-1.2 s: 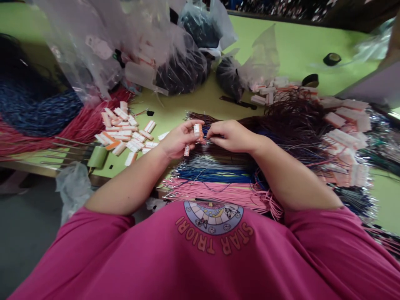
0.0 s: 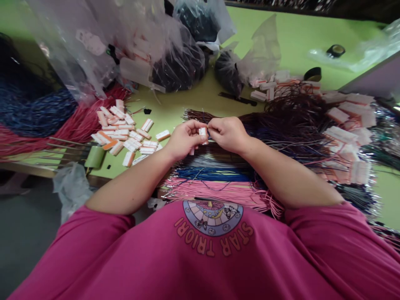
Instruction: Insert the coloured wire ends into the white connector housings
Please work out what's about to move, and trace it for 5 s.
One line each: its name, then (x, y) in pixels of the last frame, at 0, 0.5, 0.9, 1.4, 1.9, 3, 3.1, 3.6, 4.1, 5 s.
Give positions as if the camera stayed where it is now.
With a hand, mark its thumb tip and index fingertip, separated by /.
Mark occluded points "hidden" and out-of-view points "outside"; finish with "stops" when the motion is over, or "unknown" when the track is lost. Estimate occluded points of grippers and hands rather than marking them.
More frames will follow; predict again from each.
white and orange connector housing: (203, 134) (190, 116) (190, 116) (191, 117) (202, 132) (205, 135) (205, 135) (203, 130) (196, 123) (194, 122)
white and orange connector housing: (192, 152) (182, 139) (183, 139) (183, 139) (189, 151) (192, 152) (193, 153) (190, 149) (185, 145) hidden
brown wire: (209, 129) (213, 111) (212, 109) (213, 111) hidden hidden hidden hidden hidden hidden
dark blue wire: hidden hidden hidden (219, 133) (211, 126) (210, 131) (210, 131) (210, 126) (216, 127) hidden
left hand: (210, 138)/(206, 130) (196, 119)/(191, 110) (196, 119)/(191, 109) (196, 120)/(193, 110) (207, 136)/(205, 123) (211, 138)/(208, 130) (212, 138)/(208, 129) (209, 135)/(206, 125) (200, 127)/(199, 117) (199, 129)/(198, 117)
right hand: (208, 129)/(207, 134) (228, 113)/(220, 114) (225, 126)/(219, 127) (226, 134)/(220, 136) (213, 126)/(206, 129) (211, 130)/(208, 133) (210, 132)/(209, 135) (210, 127)/(208, 131) (231, 139)/(228, 141) (248, 132)/(241, 133)

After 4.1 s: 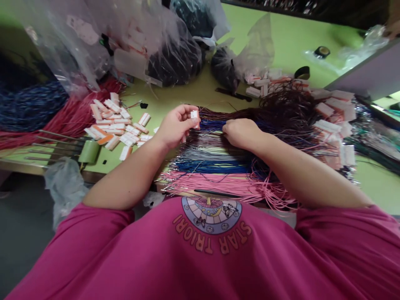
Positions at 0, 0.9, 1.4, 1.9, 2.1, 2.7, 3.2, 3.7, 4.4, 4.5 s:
white and orange connector housing: (195, 117) (193, 116) (198, 119) (205, 128) (205, 128) (208, 132) (200, 124) (200, 125) (204, 132) (204, 132)
white and orange connector housing: (184, 139) hidden hidden (192, 146) (192, 147) (194, 149) (188, 145) (186, 144) (189, 150) (189, 150)
grey-brown wire: hidden (231, 127) (211, 141) (215, 129) (215, 128) (213, 133) hidden hidden hidden hidden
grey wire: hidden hidden hidden hidden hidden hidden hidden hidden (199, 164) (211, 141)
left hand: (199, 121)/(197, 111) (198, 123)/(197, 111) (200, 125)/(202, 115) (211, 131)/(209, 119) (211, 132)/(208, 121) (211, 138)/(211, 126) (203, 128)/(203, 119) (202, 129)/(204, 120) (208, 135)/(209, 124) (210, 136)/(209, 125)
right hand: (228, 133)/(225, 135) (244, 126)/(237, 127) (219, 147)/(209, 145) (219, 129)/(212, 131) (218, 129)/(213, 130) (214, 132)/(210, 137) (221, 150)/(221, 152) (219, 155)/(217, 157) (208, 159)/(201, 164) (212, 143)/(205, 146)

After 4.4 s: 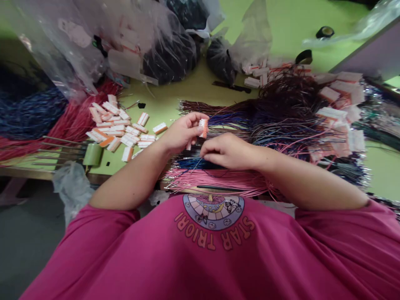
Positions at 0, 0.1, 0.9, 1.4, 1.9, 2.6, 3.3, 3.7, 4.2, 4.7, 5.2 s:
grey wire: (199, 160) (211, 135) (214, 131) (213, 132) (214, 126) hidden hidden hidden hidden hidden hidden
teal blue wire: hidden hidden hidden hidden hidden (217, 162) (211, 127) (214, 132) (212, 131) (211, 134) hidden
left hand: (207, 130)/(207, 119) (209, 130)/(208, 120) (212, 134)/(207, 122) (212, 138)/(208, 126) (205, 131)/(205, 121) (203, 129)/(203, 119) (209, 131)/(206, 121) (208, 131)/(206, 121) (211, 136)/(206, 124) (212, 139)/(208, 127) (201, 128)/(201, 116)
right hand: (208, 154)/(202, 159) (212, 138)/(205, 141) (217, 131)/(215, 137) (214, 132)/(213, 139) (220, 130)/(216, 132) (226, 162)/(219, 167) (215, 132)/(208, 130) (216, 133)/(214, 136) (215, 132)/(212, 138) (210, 136)/(210, 144) (226, 169)/(230, 174)

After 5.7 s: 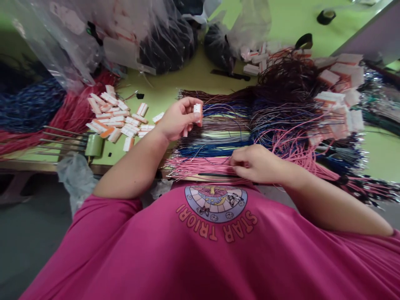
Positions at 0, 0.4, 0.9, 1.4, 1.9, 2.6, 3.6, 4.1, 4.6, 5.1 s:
white and orange connector housing: (198, 112) (191, 110) (194, 113) (202, 110) (204, 109) (203, 113) hidden hidden hidden (332, 92)
white and orange connector housing: (186, 133) (186, 134) (186, 137) (187, 137) (188, 136) (187, 137) (193, 136) (192, 130) (187, 116) (193, 112)
pink wire: (230, 164) (197, 175) (176, 170) (209, 127) (210, 129) (210, 127) hidden hidden hidden hidden
left hand: (200, 117)/(201, 105) (204, 120)/(204, 107) (206, 123)/(205, 110) (208, 122)/(205, 108) (210, 122)/(205, 109) (211, 125)/(204, 113) (203, 128)/(205, 108) (199, 122)/(204, 110) (189, 119)/(189, 95) (196, 113)/(192, 102)
right hand: (235, 166)/(236, 172) (205, 184)/(205, 187) (188, 183)/(178, 189) (212, 129)/(207, 127) (211, 131)/(214, 140) (210, 130)/(211, 135) unknown

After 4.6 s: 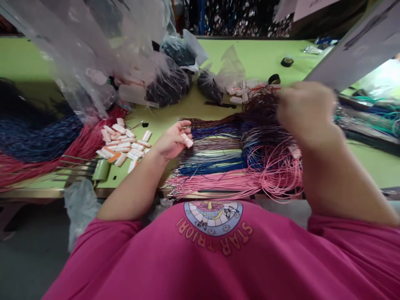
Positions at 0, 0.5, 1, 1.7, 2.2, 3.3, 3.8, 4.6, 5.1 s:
white and orange connector housing: (187, 140) (191, 137) (193, 134) (196, 138) (197, 140) (198, 141) (198, 141) (186, 127) (185, 127)
brown wire: hidden (214, 123) (212, 117) (203, 136) (204, 132) (202, 137) (203, 138) (201, 122) (201, 122)
left hand: (189, 142)/(188, 124) (195, 138)/(191, 129) (197, 134)/(194, 132) (202, 138)/(196, 131) (201, 139)/(197, 133) (203, 141)/(198, 135) (204, 141)/(200, 136) (189, 126)/(184, 121) (189, 128)/(185, 122)

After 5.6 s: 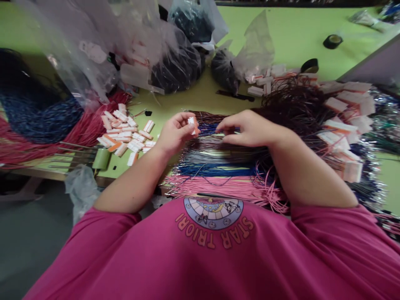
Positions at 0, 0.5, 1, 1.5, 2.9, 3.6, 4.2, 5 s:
white and orange connector housing: (193, 125) (201, 134) (201, 135) (203, 137) (193, 124) (203, 129) (204, 131) (202, 133)
grey-brown wire: hidden hidden hidden hidden hidden hidden (219, 140) (212, 130)
left hand: (198, 127)/(193, 118) (205, 135)/(201, 125) (208, 139)/(202, 129) (209, 138)/(204, 130) (198, 129)/(194, 117) (207, 134)/(205, 123) stops
right hand: (222, 136)/(215, 136) (213, 127)/(210, 129) (211, 132)/(211, 134) (208, 131)/(208, 134) (213, 134)/(213, 138) (211, 132)/(210, 136) (219, 137)/(221, 144) (216, 130)/(210, 134)

